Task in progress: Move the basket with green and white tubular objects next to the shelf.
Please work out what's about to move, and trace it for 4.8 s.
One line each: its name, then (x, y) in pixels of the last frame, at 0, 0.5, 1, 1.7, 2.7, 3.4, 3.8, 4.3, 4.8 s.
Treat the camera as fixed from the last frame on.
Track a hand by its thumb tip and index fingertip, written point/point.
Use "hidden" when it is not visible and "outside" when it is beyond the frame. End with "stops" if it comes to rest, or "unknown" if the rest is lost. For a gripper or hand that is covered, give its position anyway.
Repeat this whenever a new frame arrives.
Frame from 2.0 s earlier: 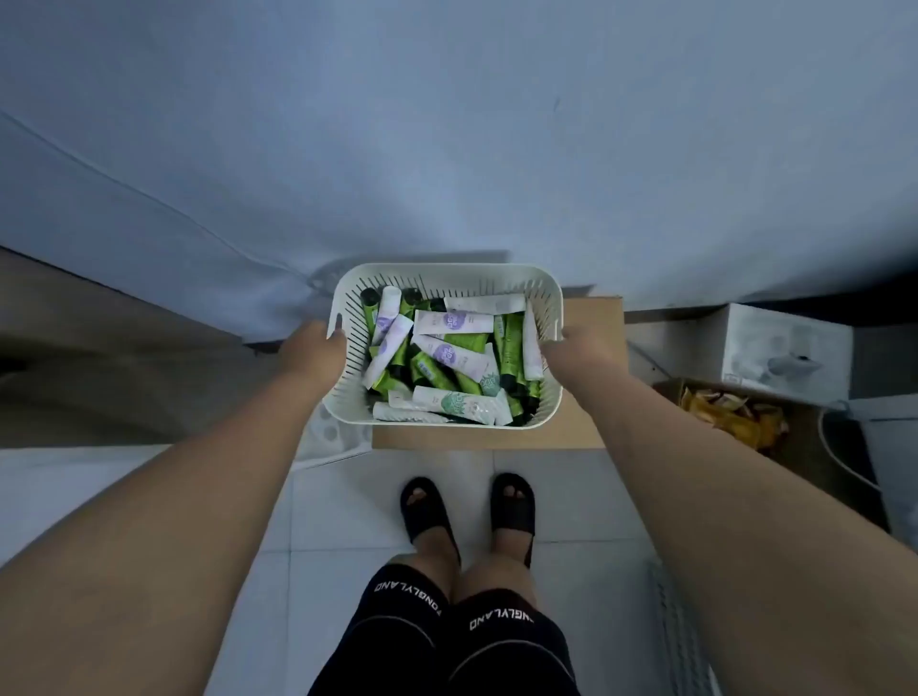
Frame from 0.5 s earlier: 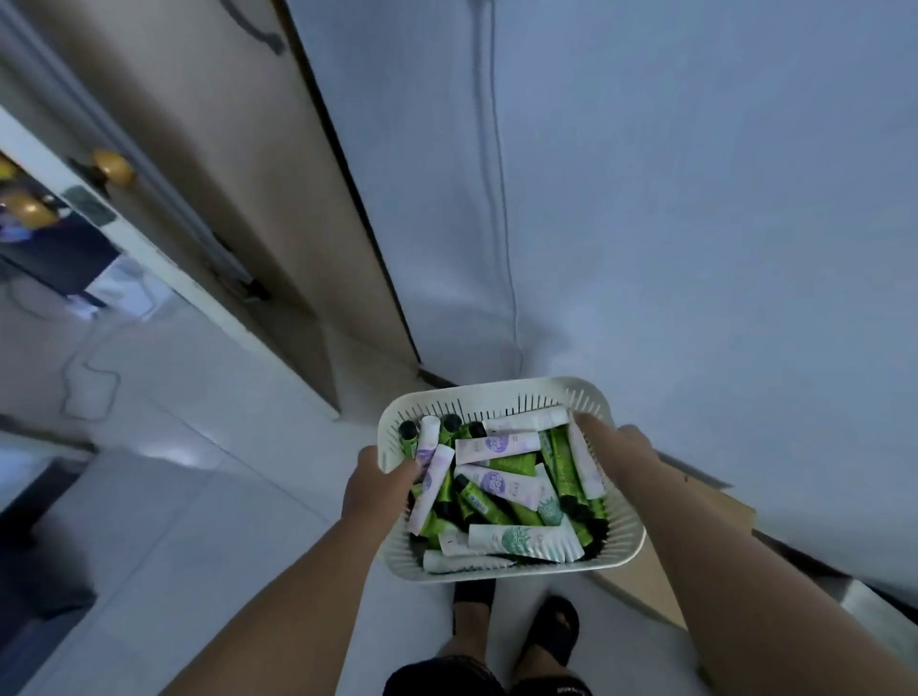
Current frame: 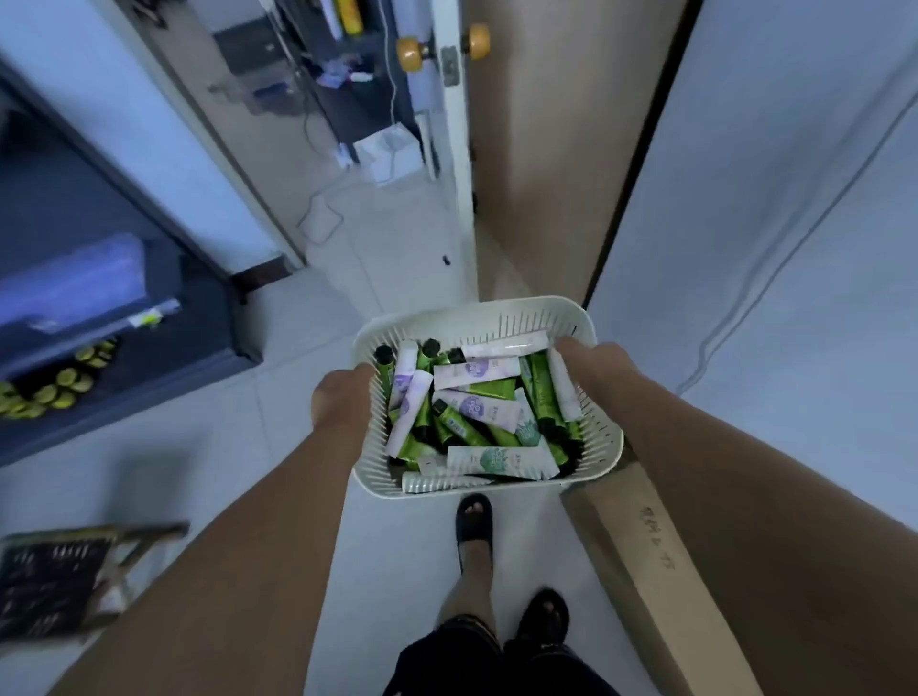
white slotted plastic basket: (485, 399) (200, 505) outside outside outside outside outside outside outside
left hand: (364, 369)/(369, 390) (56, 556)/(73, 568) outside outside outside outside outside outside outside
right hand: (556, 335)/(579, 362) (245, 412)/(277, 418) outside outside outside outside outside outside outside

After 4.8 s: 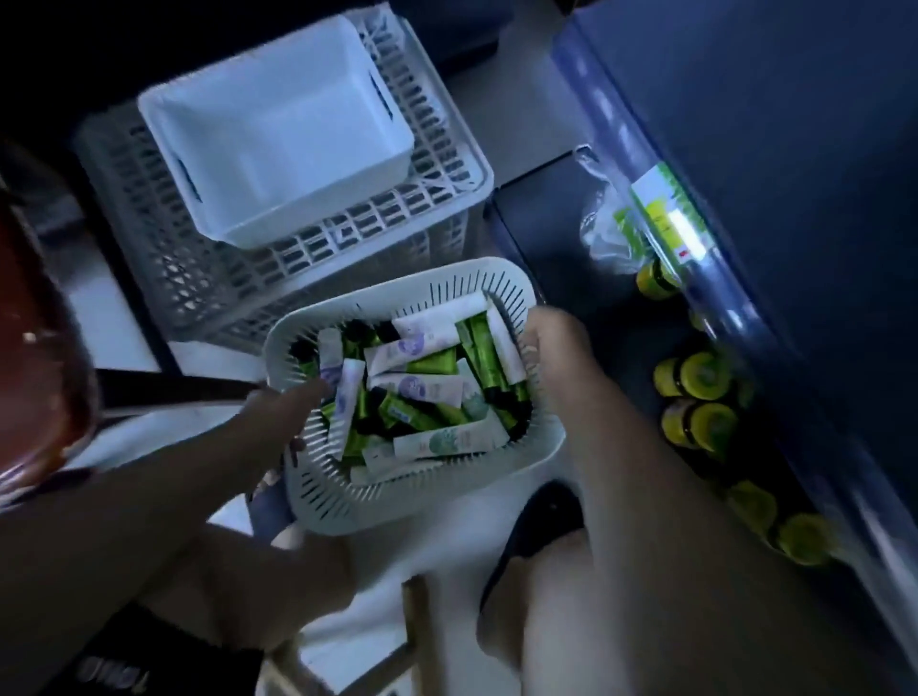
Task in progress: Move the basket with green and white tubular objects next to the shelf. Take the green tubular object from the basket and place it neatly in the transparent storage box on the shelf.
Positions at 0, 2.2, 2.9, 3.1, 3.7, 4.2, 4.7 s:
white slotted plastic basket: (416, 395) (442, 347) stops
green tube with black cap: hidden (401, 338) (427, 250) (457, 234) (546, 179) outside hidden
green tube with black cap: hidden (478, 308) (465, 286) (489, 249) (606, 190) outside outside
left hand: (339, 385)/(321, 407) (387, 346)/(383, 349) (407, 281)/(421, 290) (439, 266)/(456, 271) (518, 250)/(536, 251) outside outside
right hand: (519, 321)/(516, 337) (492, 332)/(509, 328) (459, 327)/(458, 328) (475, 302)/(483, 282) (532, 275)/(561, 236) outside outside

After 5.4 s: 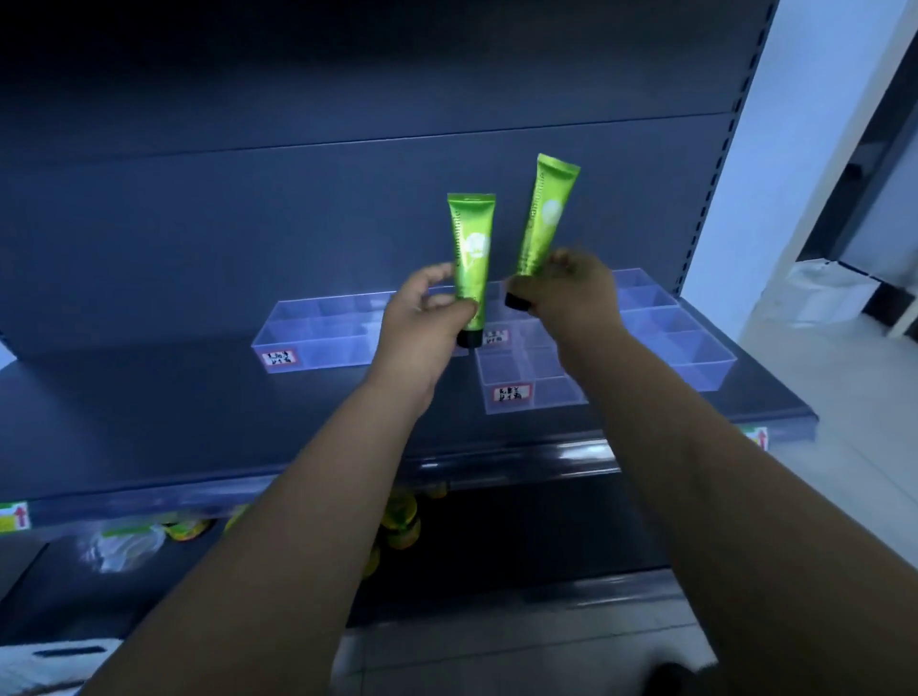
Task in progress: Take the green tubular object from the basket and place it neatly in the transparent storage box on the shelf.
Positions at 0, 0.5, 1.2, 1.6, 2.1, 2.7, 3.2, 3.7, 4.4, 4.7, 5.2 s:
green tube with black cap: (470, 265) (485, 233) (482, 270) stops
green tube with black cap: (542, 227) (548, 222) (519, 250) (519, 262) stops
left hand: (470, 304)/(463, 270) (488, 257)/(488, 234) (481, 281)/(474, 268) (480, 279)/(471, 267) (482, 279)/(478, 270) (484, 275)/(471, 266) (484, 273)/(471, 267) (484, 273)/(472, 267) (490, 272)/(469, 265) (484, 259)/(463, 264) (418, 293)/(392, 297)
right hand: (499, 290)/(527, 276) (528, 247)/(541, 247) (524, 261)/(534, 269) (524, 268)/(527, 260) (529, 265)/(534, 267) (528, 269)/(530, 260) (528, 279)/(526, 273) (531, 276)/(527, 273) (535, 281)/(534, 283) (536, 273)/(544, 281) (441, 280)/(460, 294)

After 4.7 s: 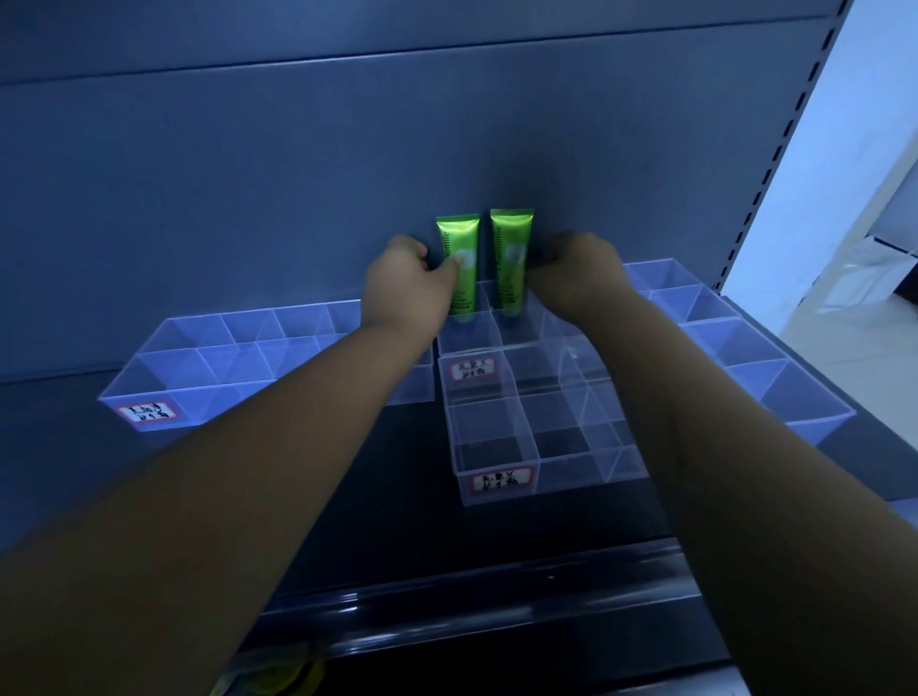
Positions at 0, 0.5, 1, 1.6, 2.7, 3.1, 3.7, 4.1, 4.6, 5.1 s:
left hand: (457, 253)/(428, 260) (329, 330)/(295, 330) unknown
right hand: (534, 271)/(544, 282) (368, 307)/(408, 326) unknown

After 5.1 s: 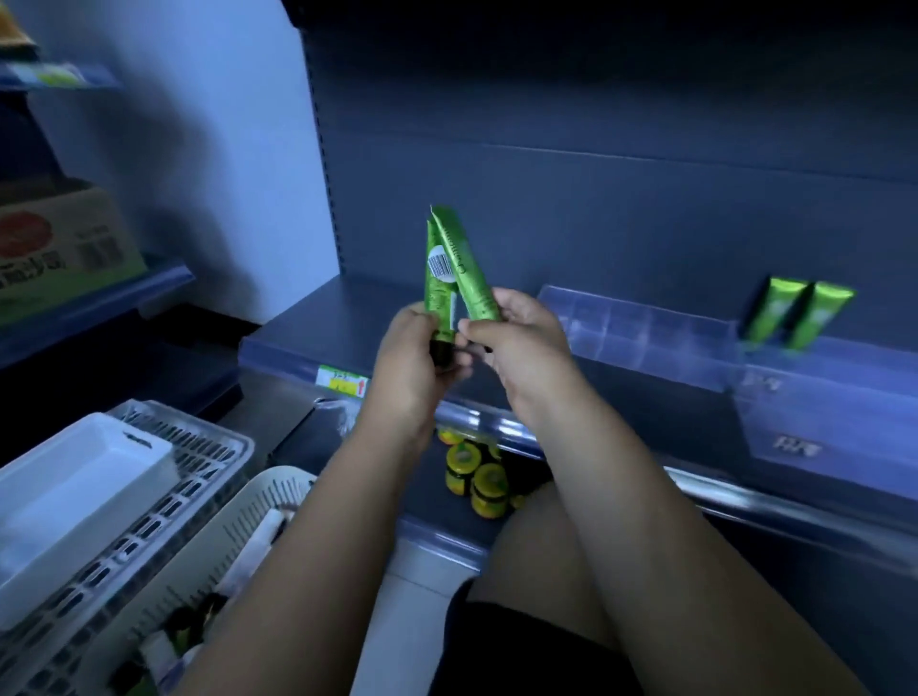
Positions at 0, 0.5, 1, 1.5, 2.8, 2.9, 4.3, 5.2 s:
green tube with black cap: (439, 287) (778, 289) (899, 328) outside (910, 323) (906, 328) (875, 331) (915, 322)
green tube with black cap: (466, 273) (815, 287) outside outside outside (915, 340) (912, 337) outside
left hand: (436, 323)/(465, 317) (763, 311)/(763, 309) outside/(887, 363) outside (917, 311)/(908, 296) (912, 315)/(905, 302) (876, 293)/(882, 295) (888, 297)/(849, 257)
right hand: (463, 334)/(463, 307) (798, 352)/(810, 321) outside outside outside outside outside/(917, 334) outside

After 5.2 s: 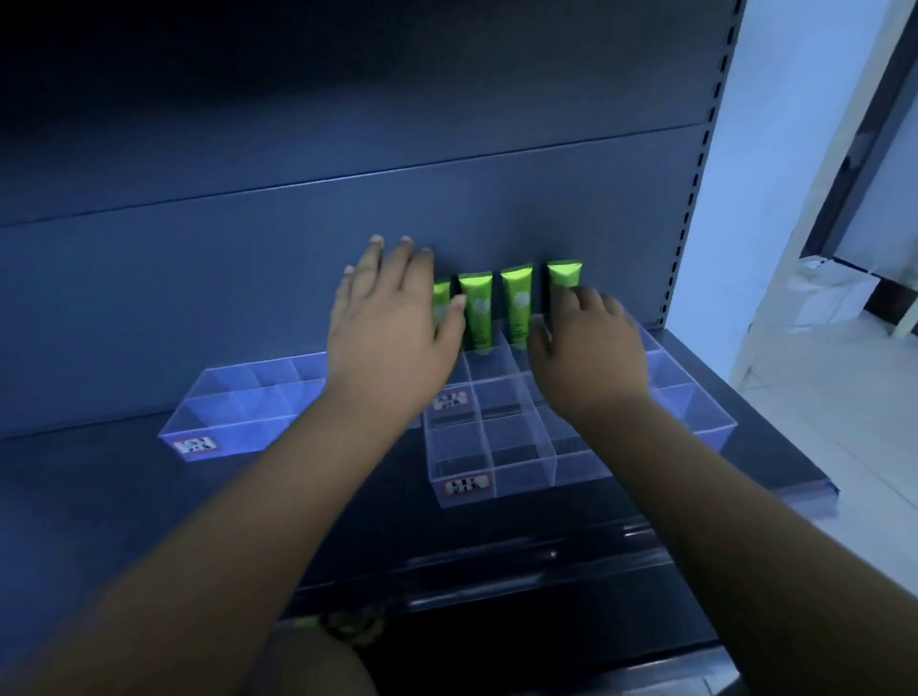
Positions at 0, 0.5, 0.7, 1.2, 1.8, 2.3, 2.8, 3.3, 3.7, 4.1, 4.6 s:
green tube with black cap: hidden hidden hidden outside outside outside outside outside outside outside (368, 346)
green tube with black cap: hidden hidden hidden hidden hidden outside outside outside outside (41, 464) (504, 322)
left hand: (454, 300)/(421, 260) outside outside outside outside outside outside outside outside outside (356, 343)/(343, 350)
right hand: (542, 322)/(560, 312) outside outside outside outside outside outside outside outside (35, 393)/outside (516, 268)/(468, 284)

